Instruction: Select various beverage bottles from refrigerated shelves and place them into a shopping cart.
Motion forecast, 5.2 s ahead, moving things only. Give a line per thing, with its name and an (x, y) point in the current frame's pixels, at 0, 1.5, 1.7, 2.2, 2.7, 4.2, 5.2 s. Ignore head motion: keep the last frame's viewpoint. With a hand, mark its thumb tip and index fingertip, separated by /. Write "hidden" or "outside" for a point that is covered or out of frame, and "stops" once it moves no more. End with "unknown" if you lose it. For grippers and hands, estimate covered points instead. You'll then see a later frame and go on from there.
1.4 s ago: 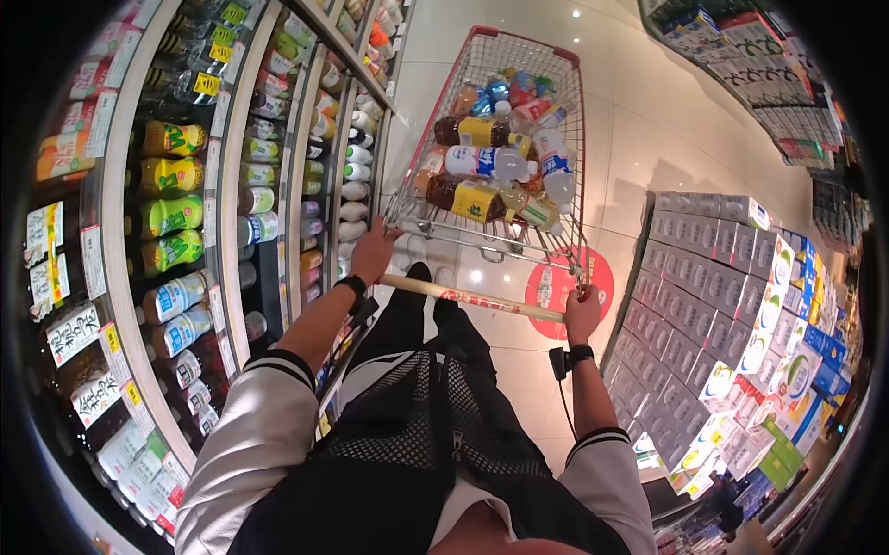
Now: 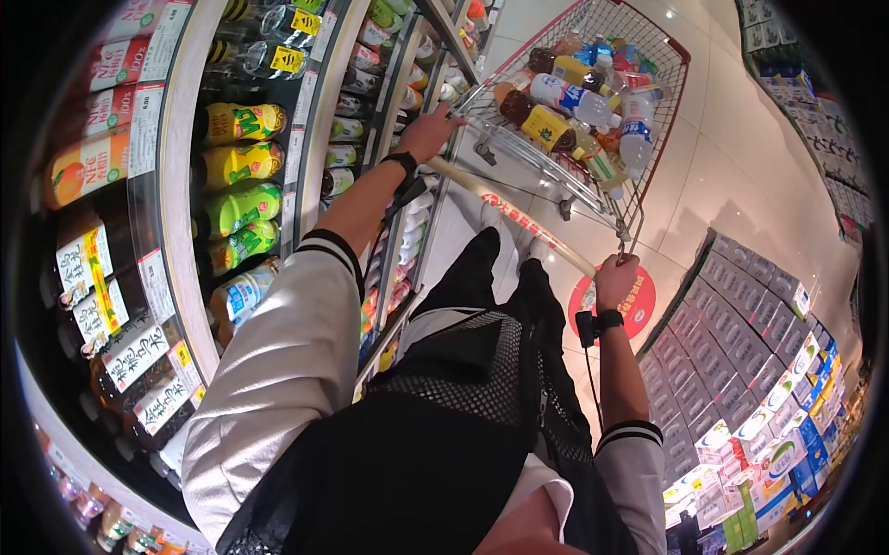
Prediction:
red-trimmed wire shopping cart: (576, 125) (532, 133) (531, 134) (522, 127) (537, 145) (539, 146) (544, 132)
green tea bottle with green and white label: hidden hidden hidden hidden (344, 127) (517, 106) (495, 103)
left hand: (466, 120)/(445, 114) (444, 183)/(423, 178) (443, 184)/(422, 179) (444, 180)/(424, 177) (443, 197)/(437, 178) (449, 178)/(428, 179) (449, 180)/(428, 178)
right hand: (616, 253)/(623, 255) (632, 248)/(635, 253) (632, 248)/(632, 255) (603, 225)/(614, 204) (356, 130)/(343, 97) (519, 105)/(539, 93) (512, 131)/(513, 112)

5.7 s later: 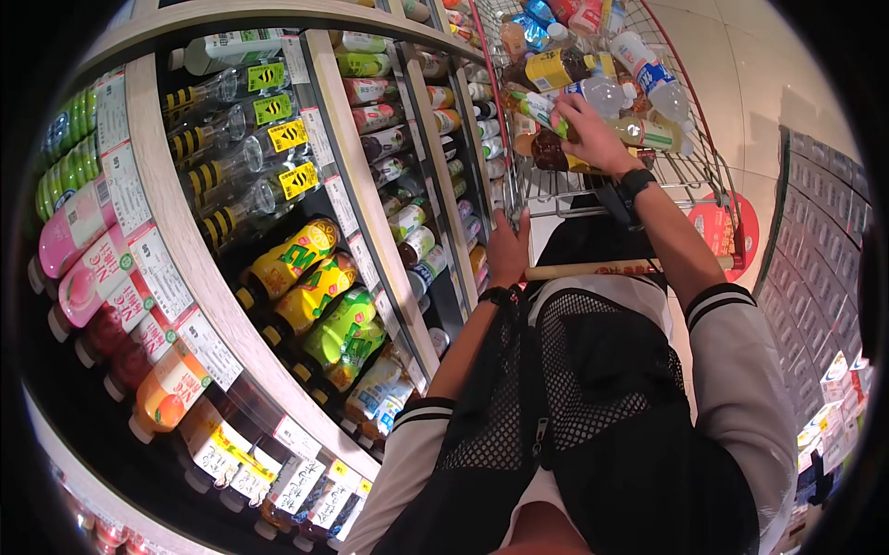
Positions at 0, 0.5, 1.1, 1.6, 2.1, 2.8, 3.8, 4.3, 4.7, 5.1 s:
red-trimmed wire shopping cart: (600, 122) (604, 121) (601, 127) (606, 127) (606, 127) (602, 126) (594, 106) (583, 105) (583, 101) (577, 96)
dark tea bottle with purple and white label: (386, 143) (386, 143) (386, 143) (386, 143) (399, 145) (418, 148) hidden hidden hidden outside
tea bottle with red and white label: (372, 92) (372, 92) (372, 92) (372, 92) (372, 92) (372, 92) (372, 92) (367, 91) (371, 91) (406, 80)
right hand: (570, 140)/(557, 109) (570, 140)/(556, 110) (551, 145)/(549, 125) (425, 181)/(407, 153) (382, 165)/(360, 137) (417, 161)/(413, 134) (499, 94)/(491, 86) (352, 104)/(346, 72) (356, 95)/(349, 79) (390, 79)/(393, 55)

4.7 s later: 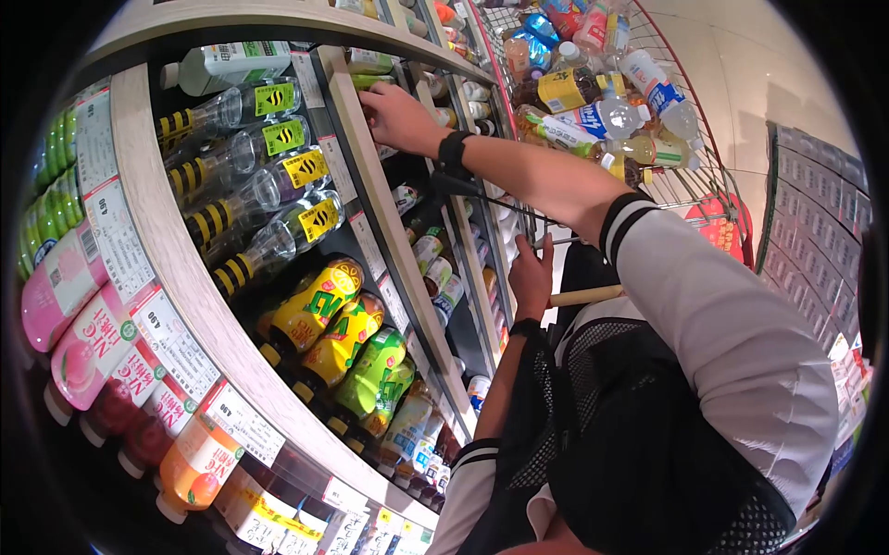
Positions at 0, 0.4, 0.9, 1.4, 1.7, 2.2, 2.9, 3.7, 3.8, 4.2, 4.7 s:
red-trimmed wire shopping cart: (600, 122) (595, 118) (601, 117) (612, 116) (621, 118) (619, 115) (616, 114) (611, 91) (608, 87) (593, 64) (590, 62)
tea bottle with red and white label: (375, 114) (414, 102) (531, 68) (505, 45) stops
left hand: (549, 236)/(525, 237) (550, 235)/(527, 238) (550, 236)/(524, 235) (551, 239)/(531, 238) (543, 256)/(534, 253) (536, 256)/(541, 260) (538, 254)/(546, 264) (543, 234)/(540, 251) (542, 232)/(539, 251) (539, 216)/(539, 235) (535, 217)/(538, 232)
right hand: (370, 119)/(362, 102) (421, 104)/(421, 76) (567, 104)/(560, 83) (725, 200)/(736, 194) (735, 227)/(742, 230) (739, 241)/(734, 232) (739, 241)/(733, 233) (742, 214)/(738, 213) (742, 209)/(739, 208) (743, 171)/(741, 171) (745, 169)/(741, 171)

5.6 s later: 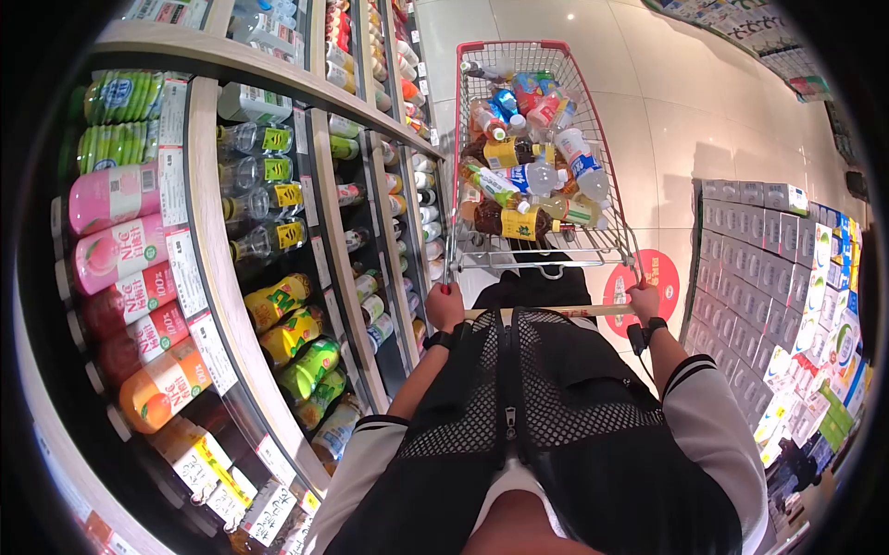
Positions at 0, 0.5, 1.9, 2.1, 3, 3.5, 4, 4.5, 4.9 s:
red-trimmed wire shopping cart: (535, 173) (538, 154) (540, 84) (533, 77) (518, 66) (507, 65) (503, 67) (503, 67) (508, 61)
pale green drink bottle with white cap: hidden hidden (340, 118) (340, 118) (340, 118) (340, 118) (332, 119) (329, 123) (342, 90)
left hand: (451, 278)/(447, 289) (453, 252)/(448, 262) (486, 181)/(485, 197) (480, 173)/(478, 188) (467, 151)/(466, 161) (461, 142)/(460, 154) (456, 140)/(455, 145) (461, 143)/(458, 148) (460, 133)/(455, 140)
right hand: (630, 286)/(629, 286) (635, 271)/(634, 271) (667, 170)/(663, 172) (662, 159)/(658, 161) (652, 130)/(648, 130) (496, 29)/(492, 16) (330, 92)/(328, 89) (330, 98)/(324, 90) (359, 61)/(355, 53)

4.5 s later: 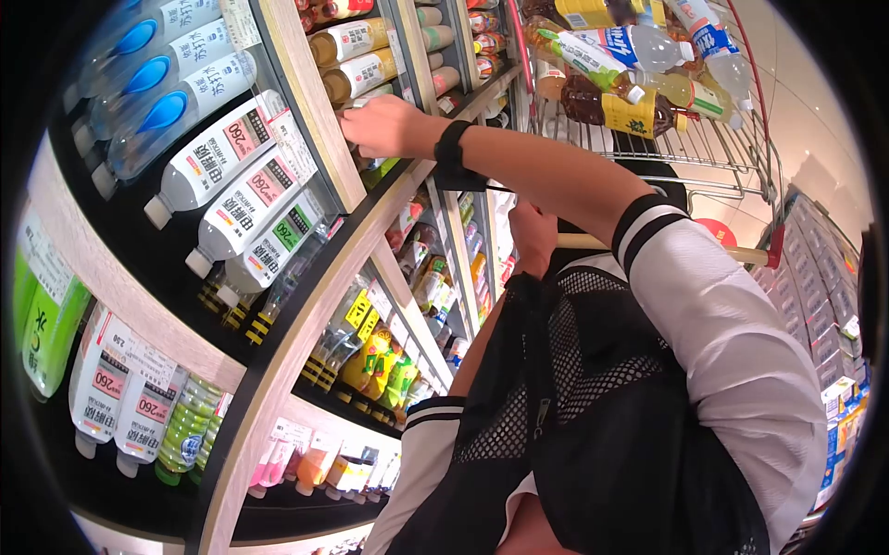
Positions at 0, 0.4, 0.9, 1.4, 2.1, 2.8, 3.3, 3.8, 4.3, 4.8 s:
red-trimmed wire shopping cart: (632, 72) (645, 70) (653, 65) (643, 62) (635, 52) (636, 47) (639, 63) (647, 64) (654, 71) (658, 92)
pale green drink bottle with white cap: (369, 144) (378, 141) (615, 25) (681, 17) (690, 38) stops
amber drink bottle with white label: (349, 42) (349, 42) (349, 42) (349, 42) (360, 34) (563, 19) (693, 119) stops
left hand: (548, 194)/(543, 192) (549, 187)/(541, 187) (544, 189)/(540, 199) (543, 190)/(538, 202) (542, 188)/(540, 202) (542, 191)/(539, 201) (546, 196)/(539, 200) (548, 191)/(553, 197) (548, 208)/(548, 213) (540, 203)/(545, 210)
right hand: (363, 141)/(350, 128) (398, 139)/(385, 126) (655, 95)/(658, 70) (704, 65)/(716, 57) (354, 51)/(334, 36) (577, 79)/(565, 12) (746, 199)/(756, 187) (776, 185)/(770, 206) (771, 206)/(761, 223) (759, 237)/(746, 246)

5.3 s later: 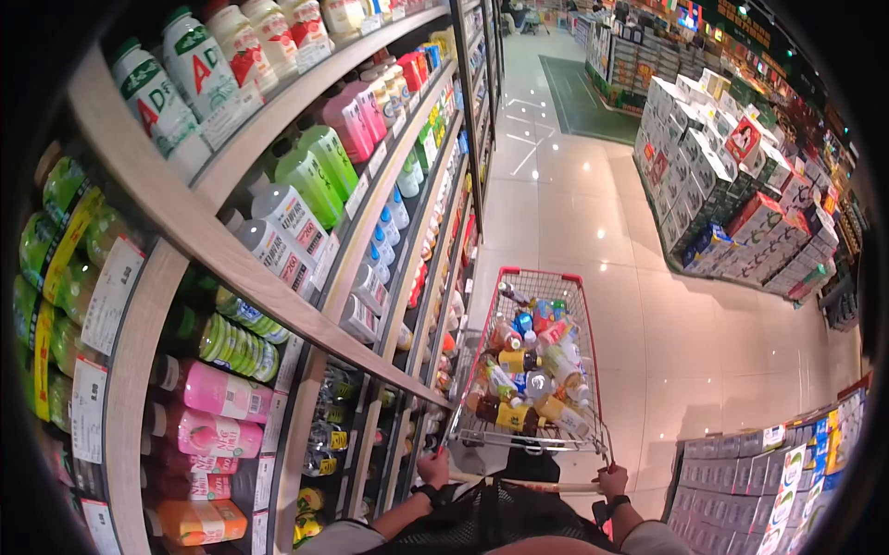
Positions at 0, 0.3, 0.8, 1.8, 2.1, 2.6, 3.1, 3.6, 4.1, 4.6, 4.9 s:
red-trimmed wire shopping cart: (532, 372) (529, 368) (531, 338) (524, 290) (528, 286) (527, 283) (528, 288) (526, 285) (521, 282) stops
left hand: (446, 448)/(447, 455) (449, 441)/(443, 451) (457, 420)/(455, 427) (472, 363)/(471, 371) (474, 358)/(472, 365) (474, 357)/(469, 361) (475, 356)/(470, 360) (473, 355)/(469, 359) (473, 354)/(467, 357) (484, 360)/(475, 362) (485, 360)/(475, 362)
right hand: (604, 469)/(601, 469) (608, 460)/(609, 462) (617, 426)/(614, 427) (619, 348)/(619, 351) (619, 339)/(618, 342) (618, 335)/(620, 340) (619, 330)/(621, 335) (620, 330)/(622, 334) (615, 330)/(622, 324) (610, 342)/(618, 336) (593, 311)/(595, 301)

